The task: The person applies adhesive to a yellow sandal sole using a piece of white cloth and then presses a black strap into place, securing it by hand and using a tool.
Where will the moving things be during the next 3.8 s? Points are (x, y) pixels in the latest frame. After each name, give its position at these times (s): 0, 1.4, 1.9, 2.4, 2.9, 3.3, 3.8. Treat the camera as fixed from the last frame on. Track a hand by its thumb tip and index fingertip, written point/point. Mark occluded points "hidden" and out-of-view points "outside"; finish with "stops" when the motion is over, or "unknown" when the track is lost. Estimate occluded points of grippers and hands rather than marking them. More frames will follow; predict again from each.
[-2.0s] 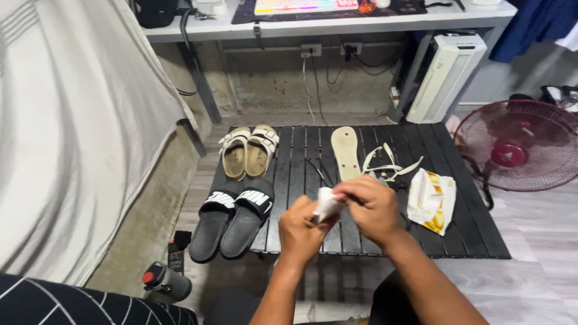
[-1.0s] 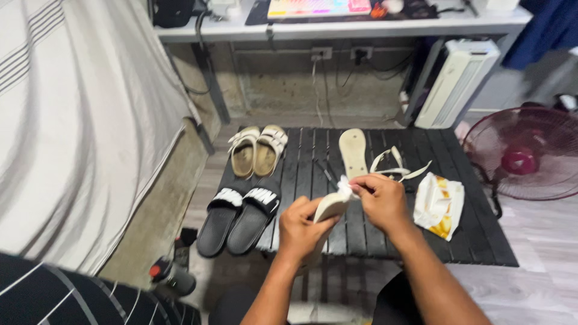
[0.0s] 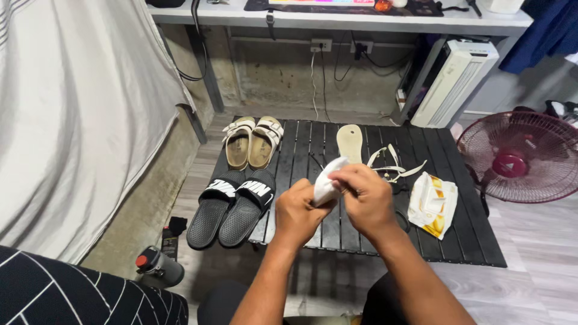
yellow patterned flip-flop sole: (325, 197) (321, 216) (326, 211) (318, 204) (316, 224) (304, 218) (312, 198)
crumpled white wipe: (328, 183) (327, 196) (331, 184) (350, 165) (352, 172) (316, 230) (329, 208)
left hand: (335, 201)/(328, 190) (327, 212)/(327, 199) (340, 212)/(335, 196) (324, 186)/(310, 157) (319, 183)/(311, 158) (297, 179)/(289, 159) (319, 191)/(306, 175)
right hand: (342, 186)/(337, 178) (350, 196)/(338, 186) (358, 188)/(345, 178) (366, 171)/(365, 164) (363, 179)/(364, 171) (330, 227)/(328, 224) (344, 209)/(342, 202)

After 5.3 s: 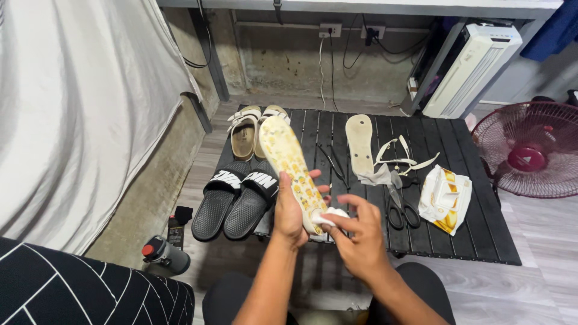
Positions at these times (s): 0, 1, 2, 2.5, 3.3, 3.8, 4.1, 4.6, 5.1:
yellow patterned flip-flop sole: (294, 176) (337, 204) (331, 195) (315, 212) (308, 203) (323, 202) (325, 205) (328, 212) (322, 210)
crumpled white wipe: (330, 217) (330, 210) (327, 217) (361, 192) (372, 187) (372, 187) hidden hidden hidden
small black brush: (410, 181) (410, 181) (410, 181) (410, 181) (391, 171) (362, 199) (401, 186) (354, 196) (339, 196)
left hand: (279, 173)/(316, 171) (319, 191)/(329, 178) (311, 190)/(309, 172) (308, 209)/(305, 199) (311, 211)/(300, 199) (319, 214)/(320, 197) (320, 217)/(327, 204) (331, 227)/(336, 215) (330, 223)/(337, 217)
right hand: (330, 228)/(326, 216) (338, 218)/(330, 209) (334, 239)/(323, 227) (370, 199)/(375, 190) (381, 178)/(388, 175) (347, 205)/(357, 197) (381, 185)/(389, 180) (349, 194)/(356, 191) (337, 199)/(343, 192)

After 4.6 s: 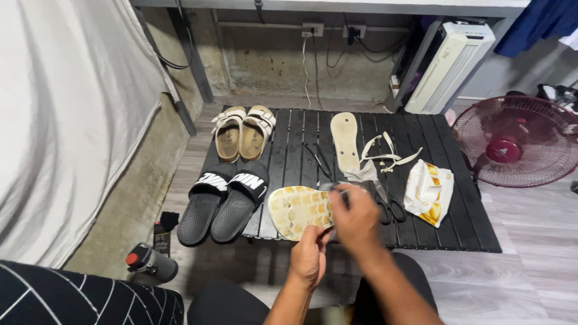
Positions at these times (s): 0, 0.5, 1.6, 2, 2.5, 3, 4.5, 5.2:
yellow patterned flip-flop sole: (314, 210) (308, 208) (303, 194) (326, 231) (321, 238) (318, 231) (324, 234) (315, 227)
small black brush: (338, 193) (322, 193) (336, 199) (336, 163) (323, 188) (327, 203) (338, 161) (332, 180)
left hand: (318, 225)/(322, 213) (317, 221)/(324, 215) (304, 210)/(311, 198) (314, 217)/(313, 186) (336, 232)/(318, 187) (335, 237)/(311, 187) (340, 244)/(314, 186) (326, 225)/(296, 180)
right hand: (335, 192)/(341, 188) (323, 197)/(329, 190) (332, 196)/(339, 192) (329, 170)/(332, 162) (319, 195)/(322, 185) (323, 204)/(323, 194) (330, 165)/(338, 158) (329, 183)/(334, 174)

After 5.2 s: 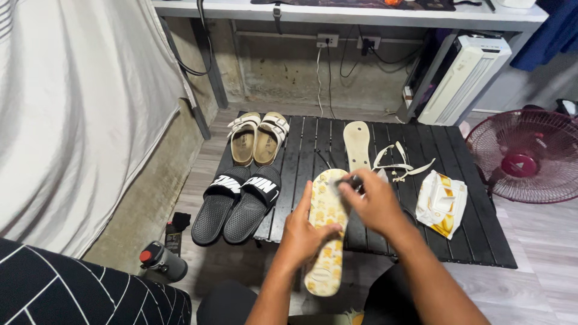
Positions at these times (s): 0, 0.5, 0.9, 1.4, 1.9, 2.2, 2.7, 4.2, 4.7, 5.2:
yellow patterned flip-flop sole: (327, 230) (325, 222) (315, 222) (315, 222) (315, 222) (315, 222) (317, 222) (312, 220) stops
small black brush: (349, 182) (335, 229) (337, 195) (313, 202) (336, 206) (341, 205) (301, 229) (335, 205) (330, 197) (318, 195)
left hand: (338, 228)/(309, 183) (323, 226)/(318, 201) (302, 244)/(307, 227) (310, 246)/(306, 227) (310, 248)/(307, 227) (310, 246)/(307, 224) (306, 258)/(293, 233) (296, 257)/(290, 230) stops
right hand: (342, 187)/(347, 178) (331, 231)/(335, 225) (333, 198)/(335, 192) (312, 207)/(315, 202) (332, 210)/(336, 207) (336, 210)/(338, 207) (308, 224)/(305, 222) (339, 208)/(332, 202) (330, 199)/(329, 196) (318, 196)/(319, 191)

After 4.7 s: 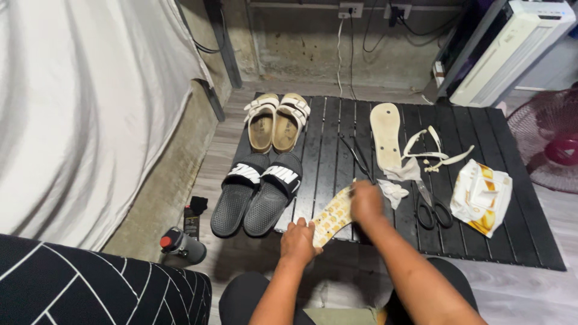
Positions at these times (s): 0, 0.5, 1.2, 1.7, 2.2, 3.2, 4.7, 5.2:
small black brush: (354, 190) (342, 188) (320, 238) (312, 235) (333, 202) (316, 226) (342, 189) (346, 210)
left hand: (320, 252)/(311, 224) (319, 253)/(311, 223) (321, 250)/(311, 223) (316, 246)/(311, 220) (311, 250)/(314, 238) (295, 245)/(290, 227) (319, 238)/(326, 225) (317, 241)/(325, 225)
right hand: (354, 193)/(353, 189) (342, 189)/(343, 184) (324, 244)/(320, 236) (314, 241)/(312, 234) (332, 204)/(331, 198) (322, 227)/(324, 221) (339, 190)/(345, 186) (347, 213)/(354, 210)

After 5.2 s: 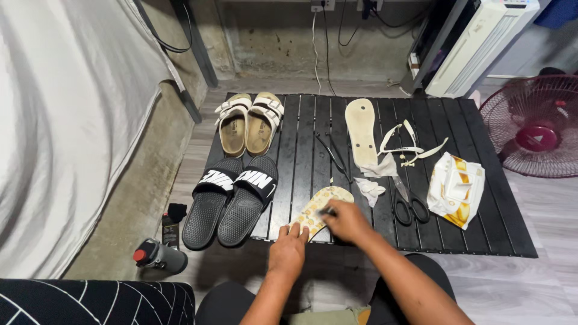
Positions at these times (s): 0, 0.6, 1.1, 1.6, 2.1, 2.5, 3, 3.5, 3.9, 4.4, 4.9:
yellow patterned flip-flop sole: (315, 217) (315, 217) (315, 217) (316, 216) (316, 215) (317, 219) (312, 220) (315, 219) (320, 214) (318, 208) (328, 212)
small black brush: (326, 211) (331, 194) (324, 189) (343, 187) (342, 186) (339, 195) (326, 194) (318, 199) (309, 210) (295, 227) (312, 226)
left hand: (298, 245)/(306, 227) (300, 240)/(306, 228) (297, 247)/(303, 232) (300, 254)/(286, 232) (298, 253)/(291, 234) (298, 247)/(289, 241) (296, 245)/(290, 241) (296, 247)/(289, 236) (296, 247)/(290, 229) (296, 242)/(289, 216) (320, 229)/(310, 219)
right hand: (327, 214)/(333, 211) (329, 199)/(329, 193) (319, 195)/(323, 190) (341, 190)/(343, 185) (333, 192)/(336, 186) (342, 202)/(339, 196) (332, 196)/(335, 190) (321, 201)/(316, 191) (313, 215)/(309, 204) (297, 238)/(294, 234) (323, 229)/(336, 206)

